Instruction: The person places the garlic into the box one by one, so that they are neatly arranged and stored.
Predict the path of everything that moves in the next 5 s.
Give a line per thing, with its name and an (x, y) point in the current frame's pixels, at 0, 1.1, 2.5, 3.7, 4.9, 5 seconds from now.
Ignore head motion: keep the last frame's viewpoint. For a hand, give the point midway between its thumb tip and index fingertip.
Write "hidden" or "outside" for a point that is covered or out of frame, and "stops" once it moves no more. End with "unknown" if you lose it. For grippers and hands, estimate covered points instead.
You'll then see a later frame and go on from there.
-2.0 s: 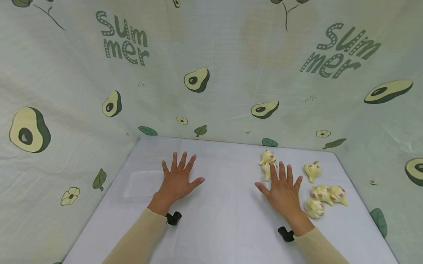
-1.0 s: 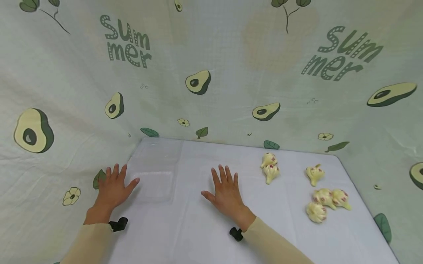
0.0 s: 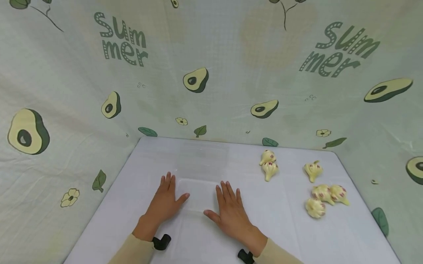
clear plastic clamshell box: (200, 180) (223, 179) stops
left hand: (179, 188) (199, 184) (195, 182) stops
right hand: (212, 201) (243, 199) (244, 198) (246, 197) (321, 201) (323, 202)

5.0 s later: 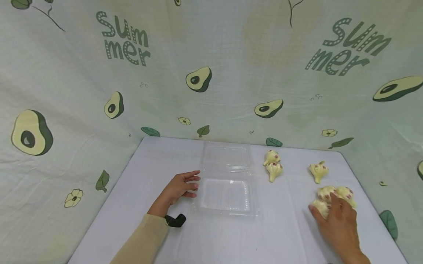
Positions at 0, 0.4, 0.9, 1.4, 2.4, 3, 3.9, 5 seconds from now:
garlic bulb: (321, 209) (320, 209) (315, 205) (309, 202) (310, 197) (310, 200) (305, 202) (306, 211)
right hand: (329, 204) (327, 209) (321, 208) (312, 201) (317, 195) (316, 200) (310, 203) (308, 208)

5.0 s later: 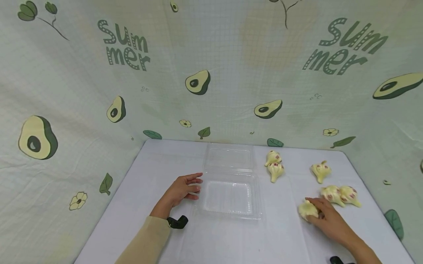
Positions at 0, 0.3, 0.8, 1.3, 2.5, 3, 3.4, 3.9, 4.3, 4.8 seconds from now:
garlic bulb: (308, 211) (309, 209) (313, 205) (311, 206) (310, 204) (310, 199) (305, 192) (295, 185) (284, 179) (270, 173)
right hand: (310, 209) (308, 207) (317, 205) (311, 205) (313, 205) (314, 200) (309, 193) (300, 186) (290, 179) (276, 173)

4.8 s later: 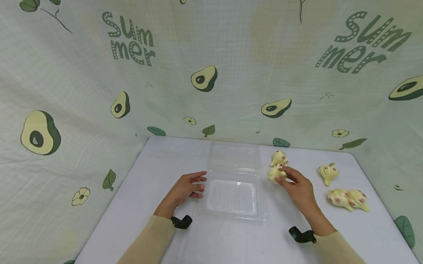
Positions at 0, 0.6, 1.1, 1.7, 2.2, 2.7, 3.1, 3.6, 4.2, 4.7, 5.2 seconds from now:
garlic bulb: (276, 174) (252, 171) (235, 172) (222, 176) (217, 181) stops
right hand: (282, 175) (256, 171) (238, 173) (223, 177) (217, 182) (218, 185) (218, 187) (218, 185) (219, 183) (223, 180) (251, 163)

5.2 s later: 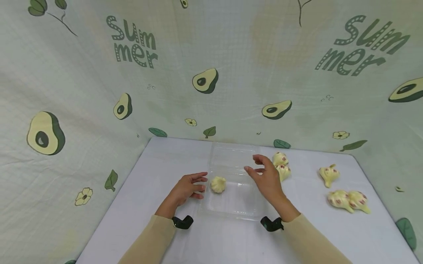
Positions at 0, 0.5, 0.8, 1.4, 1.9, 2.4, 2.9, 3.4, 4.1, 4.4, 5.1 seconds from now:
garlic bulb: (284, 172) (284, 172) (284, 172) (283, 172) (282, 172) (285, 174) (284, 173) (285, 176) (282, 180) stops
right hand: (251, 164) (288, 165) (292, 169) (287, 173) (287, 175) (290, 176) (291, 175) (289, 173) (285, 179) stops

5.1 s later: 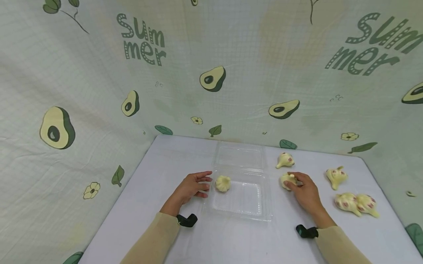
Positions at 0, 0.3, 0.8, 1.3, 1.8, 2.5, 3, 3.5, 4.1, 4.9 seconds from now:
garlic bulb: (288, 181) (288, 180) (287, 179) (282, 175) (271, 173) (254, 175) (247, 178) (244, 180) (241, 184) (239, 186)
right hand: (291, 179) (293, 179) (292, 178) (286, 174) (276, 173) (257, 175) (250, 180) (246, 182) (242, 186) (242, 188)

